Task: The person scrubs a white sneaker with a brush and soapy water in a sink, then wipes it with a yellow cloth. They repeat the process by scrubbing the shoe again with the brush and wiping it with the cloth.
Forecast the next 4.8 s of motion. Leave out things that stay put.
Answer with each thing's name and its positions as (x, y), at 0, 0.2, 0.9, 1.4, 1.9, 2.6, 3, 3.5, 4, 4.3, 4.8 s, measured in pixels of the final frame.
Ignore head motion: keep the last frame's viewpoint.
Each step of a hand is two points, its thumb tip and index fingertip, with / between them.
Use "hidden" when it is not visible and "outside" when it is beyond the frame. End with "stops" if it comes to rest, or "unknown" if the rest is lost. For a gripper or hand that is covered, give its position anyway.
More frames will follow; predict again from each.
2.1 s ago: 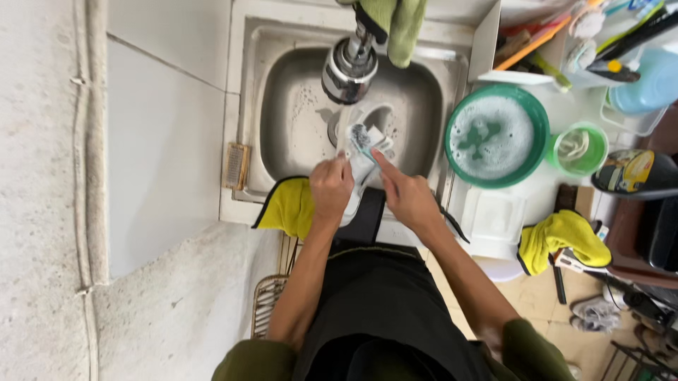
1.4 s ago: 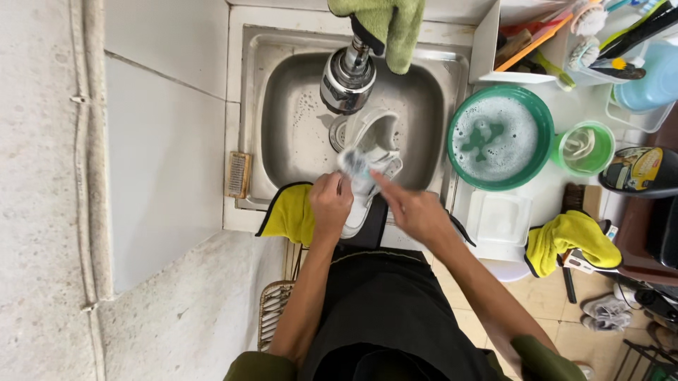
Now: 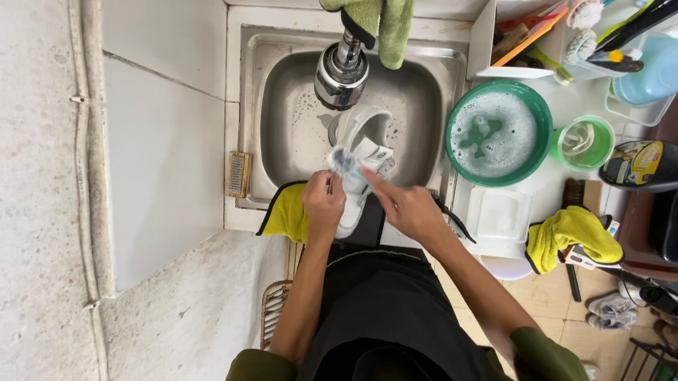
white sneaker: (358, 169) (354, 169) (342, 176) (331, 154) (320, 154) (343, 163) (338, 159) (343, 156) (338, 157) (338, 158) (333, 155)
light blue scrub brush: (356, 171) (360, 164) (345, 151) (309, 121) (300, 146) (352, 173) (333, 156) (331, 155) (328, 184) (331, 188) (363, 182)
left hand: (332, 172)/(335, 184) (333, 171)/(335, 178) (323, 163)/(321, 179) (309, 157)/(308, 162) (320, 167)/(312, 166) (319, 176)/(298, 166) (319, 178)/(298, 165) (316, 175)/(298, 162) (311, 170)/(294, 158) (313, 167)/(307, 160) (318, 184)/(311, 162)
right hand: (378, 190)/(363, 169) (379, 191)/(364, 170) (367, 168)/(354, 150) (325, 149)/(318, 104) (327, 154)/(324, 148) (362, 187)/(364, 196) (338, 170)/(336, 169) (341, 178)/(342, 181) (341, 189)/(334, 185) (346, 201)/(337, 189) (380, 196)/(368, 179)

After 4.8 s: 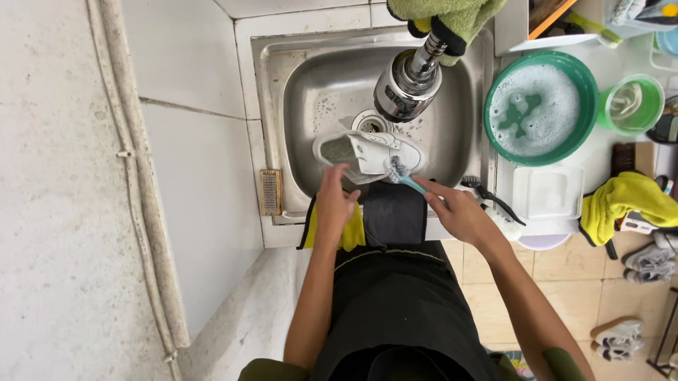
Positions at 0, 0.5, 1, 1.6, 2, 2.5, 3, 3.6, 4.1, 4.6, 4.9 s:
white sneaker: (369, 156) (374, 155) (368, 155) (396, 169) (399, 199) (397, 195) (403, 197) (393, 199) stops
light blue scrub brush: (409, 181) (387, 178) (424, 158) (447, 150) (417, 173) (404, 196) (402, 171) (394, 167) (392, 157) (391, 178) (407, 164)
left hand: (357, 188)/(346, 166) (358, 176)/(359, 174) (360, 174)/(333, 171) (368, 164)/(366, 173) (381, 186)/(374, 178) (369, 199)/(374, 199) (383, 192)/(391, 196) (380, 190)/(375, 190) (375, 187)/(379, 196) (381, 193)/(382, 190) (377, 190)/(380, 187)
right hand: (430, 193)/(413, 177) (405, 195)/(390, 179) (443, 168)/(427, 156) (475, 164)/(451, 146) (443, 185)/(422, 171) (437, 215)/(413, 200) (433, 192)/(408, 173) (419, 171)/(399, 164) (418, 173)/(398, 161) (420, 188)/(400, 177) (432, 184)/(416, 171)

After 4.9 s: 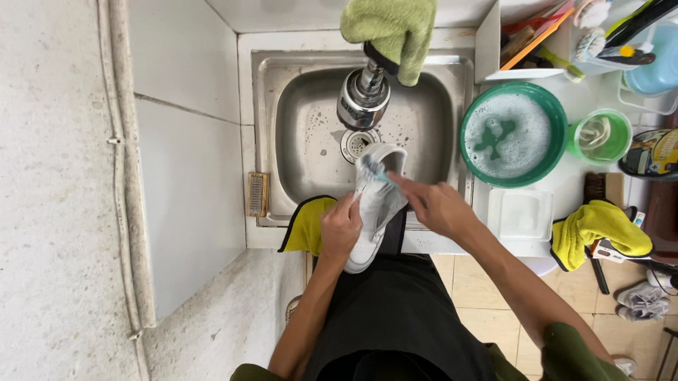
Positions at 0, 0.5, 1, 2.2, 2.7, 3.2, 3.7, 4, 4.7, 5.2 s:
white sneaker: (374, 207) (363, 190) (367, 165) (359, 202) (355, 196) (356, 191) (355, 194) (348, 191) (368, 187) (366, 213)
light blue scrub brush: (381, 175) (345, 145) (380, 178) (374, 203) (373, 206) (373, 193) (375, 204) (376, 209) (383, 207) (388, 205)
left hand: (356, 199)/(359, 196) (333, 174)/(338, 182) (348, 185)/(343, 184) (368, 231)/(364, 237) (369, 227)/(369, 229) (364, 223)/(364, 228) (361, 221)/(360, 226) (351, 214)/(352, 219) (387, 237)/(388, 218) (397, 191)/(396, 191)
right hand: (403, 195)/(390, 181) (351, 183)/(346, 137) (402, 193)/(400, 182) (386, 216)/(391, 221) (387, 212)/(384, 215) (386, 203)/(390, 210) (389, 206)/(394, 215) (390, 209)/(391, 215) (390, 203)/(396, 211) (394, 217)/(396, 221)

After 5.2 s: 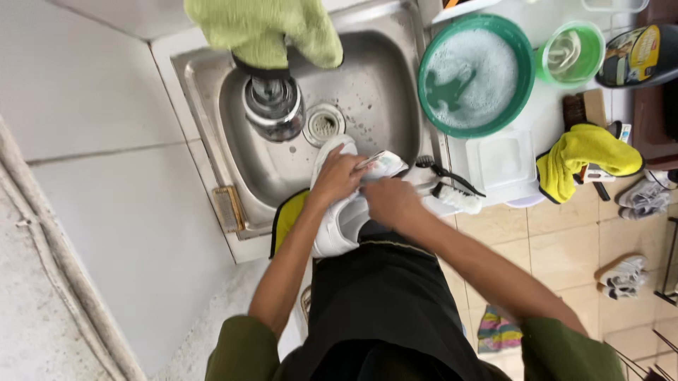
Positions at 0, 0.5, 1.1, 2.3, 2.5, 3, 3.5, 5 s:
white sneaker: (343, 201) (341, 198) (333, 191) (343, 209) (348, 215) (345, 218) (340, 219) (322, 177)
light blue scrub brush: (363, 188) (359, 185) (467, 121) (378, 211) (375, 210) (366, 205) hidden hidden
left hand: (369, 170)/(368, 170) (356, 150)/(351, 156) (318, 159)/(319, 169) (350, 174)/(328, 139) (357, 183)/(364, 144) (346, 187)/(312, 155) (336, 212)/(305, 160) (352, 166)/(345, 170)
right hand: (371, 199)/(375, 202) (366, 194)/(366, 200) (475, 150)/(471, 129) (397, 219)/(377, 211) (392, 222)/(384, 211) (387, 224)/(365, 213) (397, 232)/(386, 224) (358, 177)/(357, 180)

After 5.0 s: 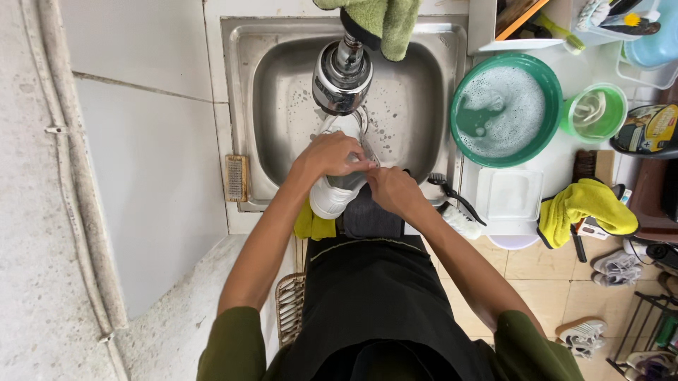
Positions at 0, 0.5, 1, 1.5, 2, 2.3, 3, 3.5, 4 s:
white sneaker: (339, 167) (344, 172) (351, 161) (355, 181) (355, 183) (354, 181) stops
light blue scrub brush: hidden (363, 166) (487, 130) (421, 181) (406, 186) (397, 185) (452, 178) (399, 183) (393, 185)
left hand: (372, 164)/(362, 167) (339, 163)/(345, 164) (375, 179)/(376, 168) (371, 214)/(374, 211) (377, 217)/(376, 220) (376, 218)/(377, 219) (374, 210)/(373, 212) (376, 214)/(374, 216) (375, 209)/(376, 210)
right hand: (373, 176)/(370, 180) (382, 175)/(377, 169) (491, 158)/(491, 135) (446, 209)/(429, 205) (425, 211)/(413, 194) (417, 210)/(407, 191) (465, 211)/(454, 197) (409, 203)/(404, 190) (405, 201)/(407, 208)

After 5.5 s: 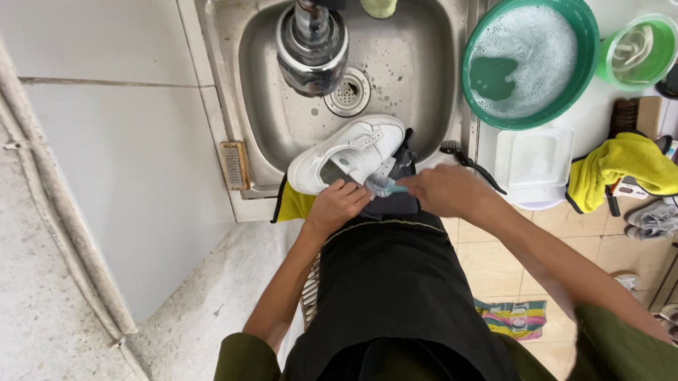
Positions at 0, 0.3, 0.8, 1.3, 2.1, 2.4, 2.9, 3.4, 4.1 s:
white sneaker: (346, 156) (343, 157) (345, 150) (346, 151) (350, 149) (348, 152) (348, 149) (346, 146) (410, 142)
light blue scrub brush: (390, 187) (369, 164) (376, 164) (374, 164) (409, 158) (403, 158) (406, 144) (394, 160) (561, 117)
crumpled yellow cloth: (622, 166) (622, 166) (622, 166) (622, 166) (622, 166) (622, 166) (622, 166) (622, 166) (637, 172)
left hand: (369, 191)/(362, 198) (371, 188)/(366, 194) (359, 186)/(360, 188) (350, 181)/(351, 186) (355, 175)/(347, 185) (355, 177)/(343, 187) (356, 181)/(348, 186) (353, 171)/(340, 182) (546, 210)/(535, 206)
right hand: (413, 185)/(403, 182) (381, 171)/(379, 170) (387, 166)/(388, 169) (388, 165)/(378, 162) (427, 170)/(421, 163) (419, 168)/(416, 165) (424, 150)/(435, 161) (410, 172)/(418, 180) (620, 168)/(640, 169)

